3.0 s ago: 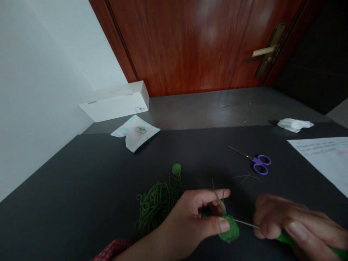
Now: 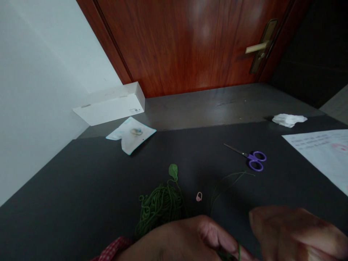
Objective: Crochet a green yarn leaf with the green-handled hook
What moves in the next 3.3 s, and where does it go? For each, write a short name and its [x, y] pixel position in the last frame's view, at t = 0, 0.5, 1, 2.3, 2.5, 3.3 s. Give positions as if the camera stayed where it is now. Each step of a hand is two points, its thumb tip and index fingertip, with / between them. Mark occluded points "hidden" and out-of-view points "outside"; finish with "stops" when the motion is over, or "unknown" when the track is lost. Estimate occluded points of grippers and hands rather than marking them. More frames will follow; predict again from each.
green crocheted leaf: hidden [217, 238] [224, 225] [221, 216] [225, 218] [233, 220]
green-handled crochet hook: hidden [290, 244] [272, 209] [260, 211] [260, 209] [269, 208]
right hand: [308, 260]/outside [288, 233]/[267, 255] [259, 191]/[248, 218] [230, 214]/[245, 214] [233, 212]/[248, 212] [242, 215]/[259, 214]

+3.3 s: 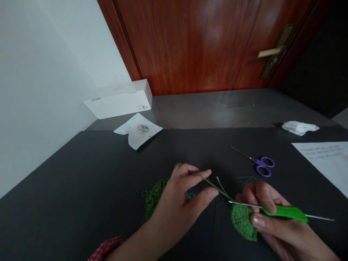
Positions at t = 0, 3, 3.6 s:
green crocheted leaf: [244, 221] [337, 149] [274, 210]
green-handled crochet hook: [283, 212] outside [339, 201]
bundle of green yarn: [156, 196] [107, 186] [86, 179]
left hand: [213, 190]/[212, 173] [127, 189]/[141, 173] [247, 180]/[251, 151]
right hand: [254, 217]/[271, 217] [340, 157]/outside [296, 203]/[310, 200]

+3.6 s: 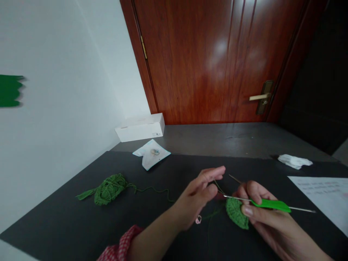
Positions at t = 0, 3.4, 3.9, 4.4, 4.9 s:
green crocheted leaf: [237, 212] [216, 204] stops
green-handled crochet hook: [270, 205] hidden hidden [240, 206] [245, 206]
left hand: [216, 187]/[224, 172] [216, 203]/[213, 179] [216, 203]/[212, 178] [216, 199]/[211, 180] [215, 199]/[212, 180]

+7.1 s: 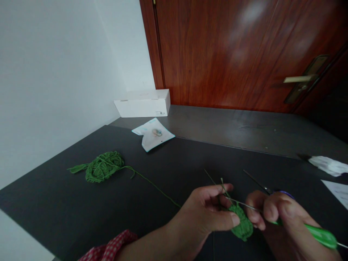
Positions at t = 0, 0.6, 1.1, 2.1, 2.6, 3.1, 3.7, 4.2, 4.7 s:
green crocheted leaf: [241, 223] [243, 229] [240, 221] [243, 234] [243, 226] [244, 219] [238, 203] [232, 196] [232, 196]
green-handled crochet hook: [302, 228] [298, 226] [301, 236] [287, 218] [287, 215] [279, 206] [265, 191] [254, 181] [253, 180]
left hand: [247, 223]/[236, 189] [253, 232]/[227, 183] [247, 224]/[222, 171] [246, 221]/[224, 178] [246, 214]/[221, 171] [236, 202]/[234, 197] [228, 200]/[232, 198] [222, 188]/[220, 185] [222, 187]/[218, 182]
right hand: [284, 205]/[271, 224] [285, 203]/[267, 222] [251, 221]/[271, 231] [248, 214]/[263, 221] [243, 207]/[260, 215] [247, 202]/[244, 198] [239, 205]/[243, 230] [241, 200]/[237, 210] [244, 201]/[239, 208]

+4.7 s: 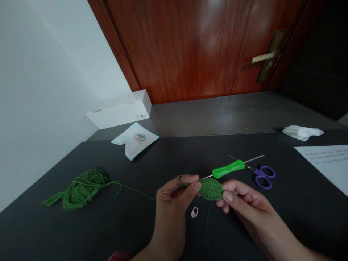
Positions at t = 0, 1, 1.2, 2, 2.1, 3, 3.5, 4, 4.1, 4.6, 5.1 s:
green crocheted leaf: [211, 190] [216, 197] [216, 198] [215, 188] [215, 187] [216, 189] [217, 191] [219, 195] stops
green-handled crochet hook: [228, 169] [235, 175] [232, 174] [220, 167] [220, 166] [226, 169] [225, 169] [228, 175] [228, 176] [222, 170] [230, 174]
left hand: [200, 183]/[197, 180] [206, 193]/[202, 189] [205, 193]/[202, 190] [205, 189]/[200, 188] [205, 188]/[201, 188] [207, 188]/[202, 188] [207, 189]/[201, 188] [210, 192]/[203, 191] [210, 192]/[204, 191] [213, 199]/[211, 200] [209, 193]/[205, 198]
right hand: [223, 192]/[219, 200] [226, 213]/[227, 210] [220, 208]/[226, 198] [221, 193]/[217, 192] [221, 194]/[216, 187] [220, 188]/[219, 192] [215, 203]/[219, 186] [224, 207]/[218, 188] [223, 209]/[217, 191] [222, 200]/[212, 194] [219, 201]/[214, 203]

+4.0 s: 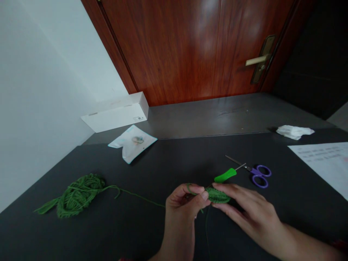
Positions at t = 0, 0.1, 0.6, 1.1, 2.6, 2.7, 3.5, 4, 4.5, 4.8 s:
green crocheted leaf: [217, 196] [218, 196] [217, 193] [218, 194] [212, 187] [213, 189] [211, 190] [210, 188] stops
green-handled crochet hook: [225, 175] [226, 176] [220, 171] [228, 175] [220, 171] [220, 171] [223, 172] [221, 170] stops
left hand: [208, 193]/[202, 192] [208, 193]/[203, 192] [212, 200]/[209, 201] [208, 195]/[204, 199] [203, 191]/[196, 193] [204, 193]/[198, 194] [203, 188]/[196, 189] [200, 186]/[193, 187] [197, 183]/[192, 184] [197, 184]/[191, 185]
right hand: [223, 207]/[216, 189] [222, 209]/[215, 191] [220, 201]/[211, 195] [217, 202]/[213, 204] [222, 177]/[214, 199] [219, 180]/[216, 201] [218, 185]/[218, 193] [226, 176]/[219, 187] [221, 182]/[218, 189] [220, 192]/[220, 184]

